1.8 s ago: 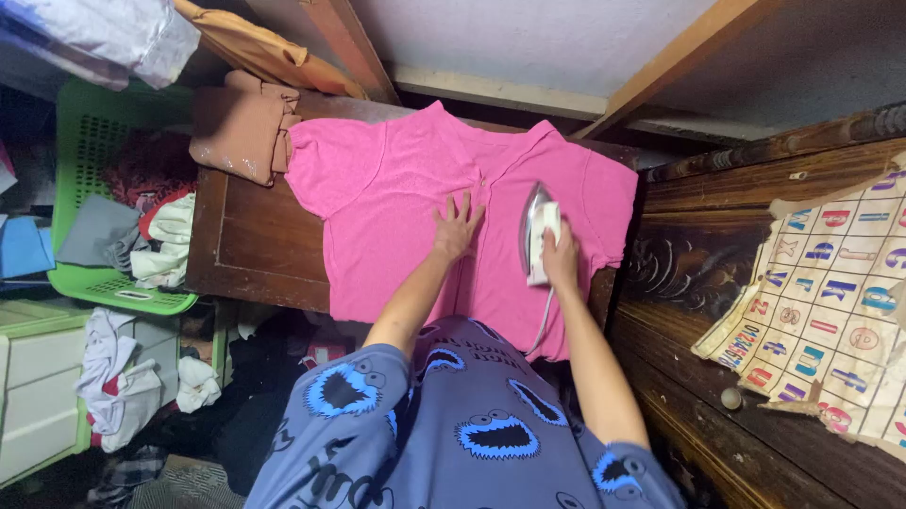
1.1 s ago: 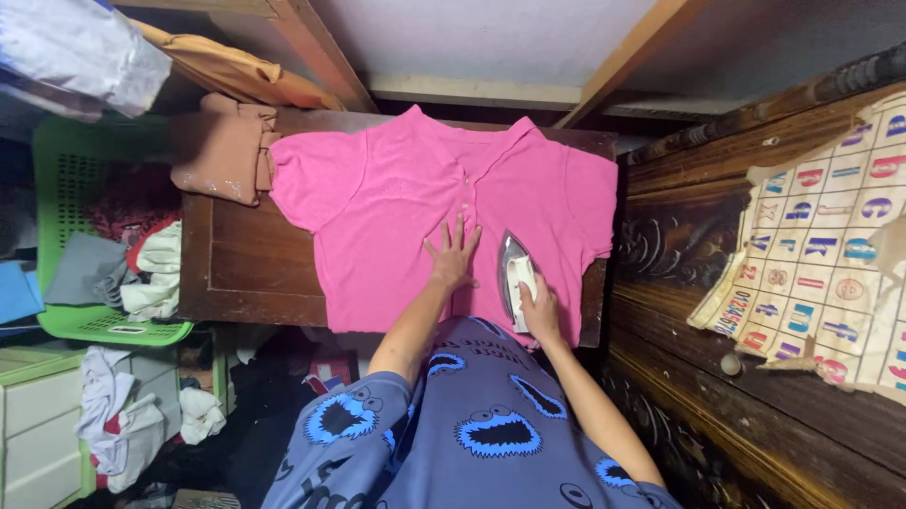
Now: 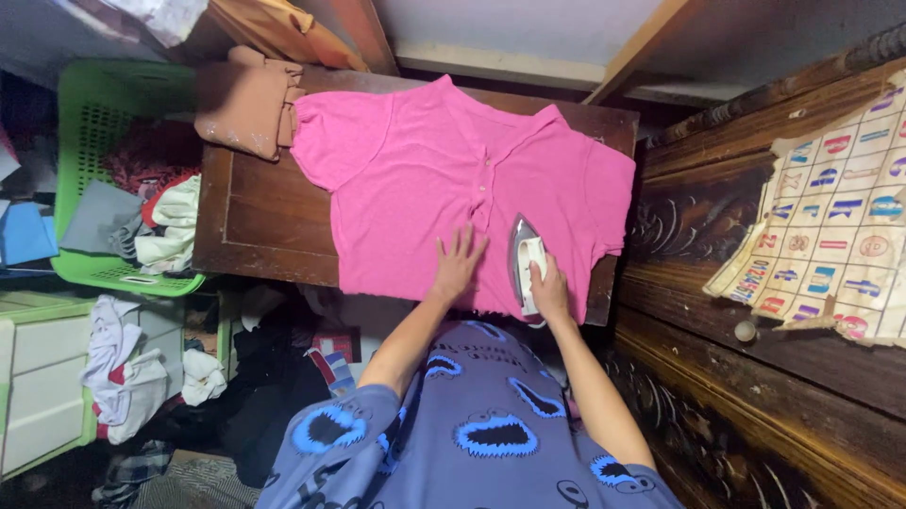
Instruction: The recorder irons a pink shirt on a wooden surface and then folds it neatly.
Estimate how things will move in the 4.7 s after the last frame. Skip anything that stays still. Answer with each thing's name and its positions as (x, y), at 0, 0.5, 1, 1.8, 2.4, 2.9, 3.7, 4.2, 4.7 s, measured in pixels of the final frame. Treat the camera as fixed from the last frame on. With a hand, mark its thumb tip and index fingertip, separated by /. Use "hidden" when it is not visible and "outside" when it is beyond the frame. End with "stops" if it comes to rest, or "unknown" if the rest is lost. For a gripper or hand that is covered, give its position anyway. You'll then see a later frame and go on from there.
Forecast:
white clothes iron: (528, 267) (544, 224) (550, 208) (543, 220) (553, 192) (541, 241) (536, 281) (550, 215) (549, 245)
left hand: (477, 287)/(487, 234) (485, 256)/(495, 207) (485, 246)/(496, 189) (490, 211)/(502, 151) (498, 250)/(498, 193) (501, 275)/(502, 217) (489, 294)/(494, 241) (498, 249)/(503, 197) (480, 261)/(475, 200)
right hand: (532, 262)/(537, 259) (551, 216)/(553, 211) (557, 202)/(568, 186) (548, 216)/(559, 203) (561, 184)/(563, 181) (544, 237)/(551, 223) (541, 280)/(547, 262) (556, 208)/(564, 191) (557, 244)/(565, 228)

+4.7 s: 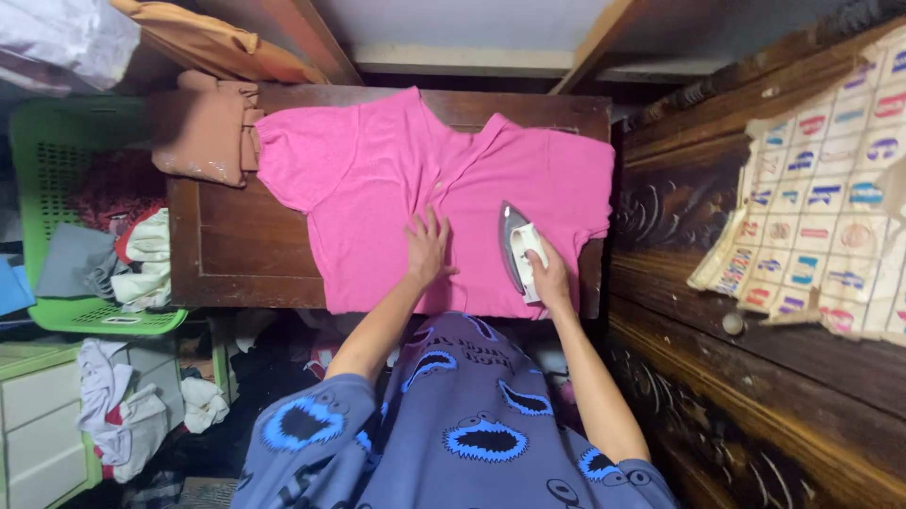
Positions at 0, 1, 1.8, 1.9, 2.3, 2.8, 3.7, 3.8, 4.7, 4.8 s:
white clothes iron: (521, 253) (569, 151) (521, 174) (524, 166) (514, 194) (525, 227) (520, 255) (525, 234) (527, 220) (528, 197)
left hand: (456, 273)/(443, 214) (459, 218)/(453, 148) (443, 201)/(433, 147) (448, 191)/(426, 142) (464, 252)/(460, 191) (469, 266)/(466, 212) (465, 303)/(461, 248) (467, 296)/(461, 244) (464, 261)/(462, 197) (466, 259)/(467, 194)
right hand: (527, 252)/(535, 234) (580, 140)/(592, 128) (526, 171)/(540, 154) (529, 160)/(542, 144) (520, 186)/(530, 167) (529, 227)/(539, 211) (522, 252)/(533, 234) (527, 232)/(539, 215) (532, 218)/(543, 196) (533, 193)/(545, 175)

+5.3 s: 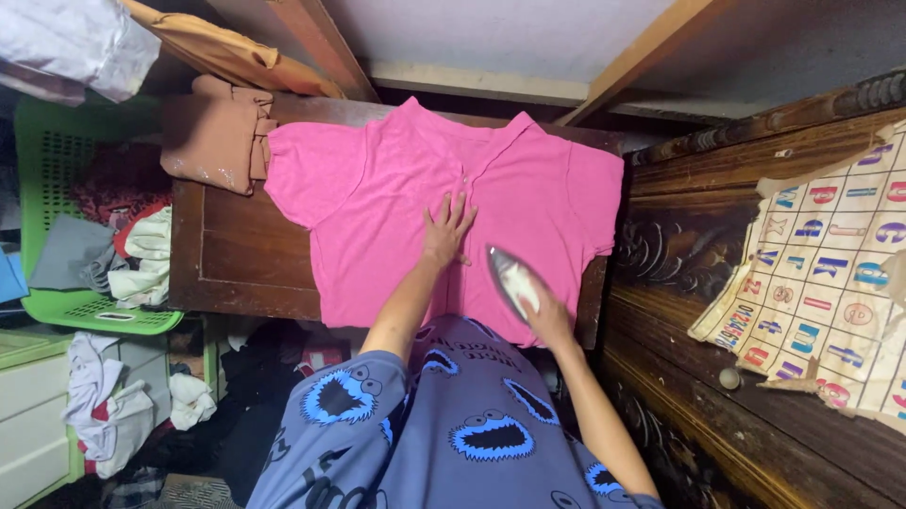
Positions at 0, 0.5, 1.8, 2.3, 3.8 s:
white clothes iron: (517, 284) (530, 219) (533, 261) (421, 298) (384, 217)
left hand: (468, 267)/(476, 204) (475, 282)/(475, 224) (366, 311)/(349, 284) (328, 317)/(327, 284) (351, 288)/(332, 237)
right hand: (522, 299)/(532, 273) (534, 216)/(546, 197) (537, 257)/(542, 250) (420, 296)/(425, 279) (385, 215)/(398, 199)

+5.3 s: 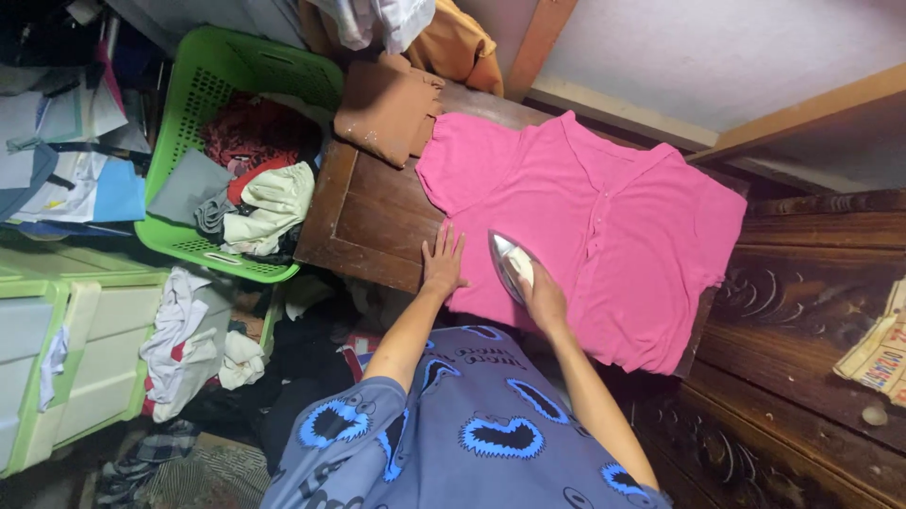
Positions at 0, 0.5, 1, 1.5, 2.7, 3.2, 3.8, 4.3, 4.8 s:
white clothes iron: (514, 267) (532, 222) (515, 274) (536, 222) (534, 295) (675, 351) (779, 365) (784, 350) (761, 366)
pink button shirt: (578, 238) (578, 238) (578, 238) (578, 238) (578, 238) (552, 244) (556, 244) (569, 243) (578, 245)
left hand: (469, 286)/(462, 231) (468, 286)/(462, 230) (467, 285)/(463, 228) (463, 276)/(461, 230) (461, 274)/(469, 221) (444, 245)/(438, 222) (580, 298)/(596, 281) (591, 293)/(604, 274) (593, 310)/(610, 285)
right hand: (522, 274)/(533, 257) (536, 219)/(547, 211) (522, 282)/(532, 263) (536, 224)/(548, 211) (531, 310)/(544, 291) (649, 368)/(666, 361) (741, 373)/(763, 366) (741, 354)/(755, 349) (718, 371)/(728, 365)

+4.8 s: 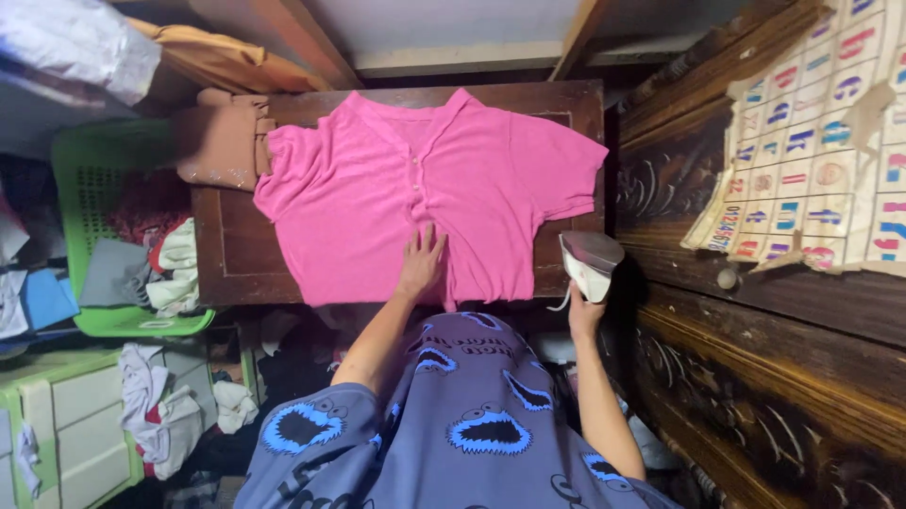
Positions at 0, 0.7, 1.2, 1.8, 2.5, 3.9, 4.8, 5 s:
pink button shirt: (422, 201) (418, 197) (389, 198) (389, 209) (372, 199) (409, 199) (431, 185) (430, 188)
left hand: (436, 261)/(442, 231) (380, 263)/(365, 226) (353, 231)/(354, 225) (332, 257)/(323, 243) (304, 287)/(285, 278) (272, 191)/(271, 181) (282, 183)/(288, 189) (263, 182)/(257, 173)
right hand: (573, 280)/(585, 271) (500, 215)/(521, 202) (417, 225)/(409, 199) (504, 256)/(507, 259) (382, 233)/(379, 202) (539, 191)/(524, 181) (567, 183)/(556, 168) (566, 167)/(554, 160)

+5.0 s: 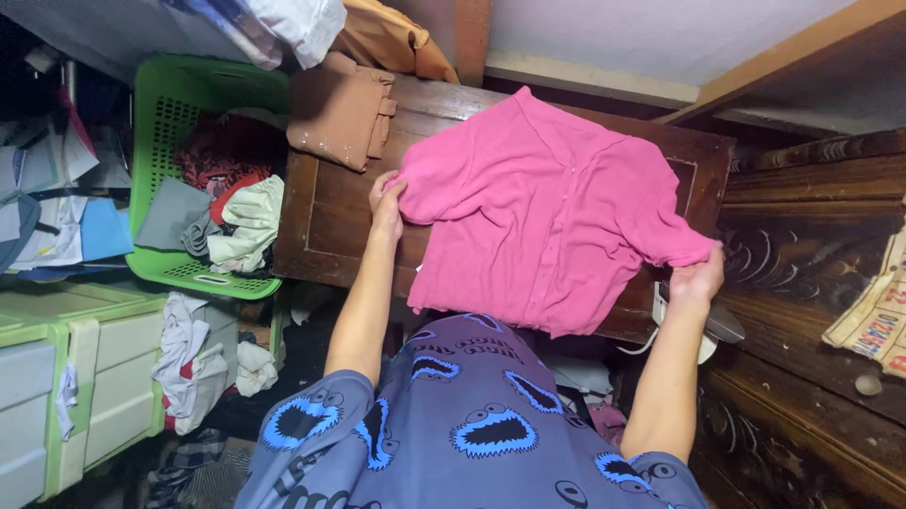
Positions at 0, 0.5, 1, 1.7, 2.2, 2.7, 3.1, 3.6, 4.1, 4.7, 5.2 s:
pink button shirt: (545, 215) (526, 213) (483, 203) (478, 212) (494, 224) (493, 233) (489, 233) (475, 232) (460, 227) stops
left hand: (404, 181)/(397, 169) (397, 211)/(391, 191) (423, 195)/(418, 194) (398, 181)/(391, 177) (495, 311)/(493, 303) (529, 276)/(508, 262) (488, 289)/(486, 279) (467, 298)/(462, 291) (443, 319)/(436, 298) (449, 329)/(440, 320) (457, 351)/(452, 334)
right hand: (722, 243)/(704, 231) (693, 208)/(695, 201) (465, 231)/(467, 217) (546, 275)/(557, 270) (561, 326)/(560, 328) (561, 344)/(559, 345) (539, 314)/(545, 308) (542, 298)/(548, 290) (441, 255)/(441, 242) (524, 193)/(522, 190) (559, 251)/(561, 249)

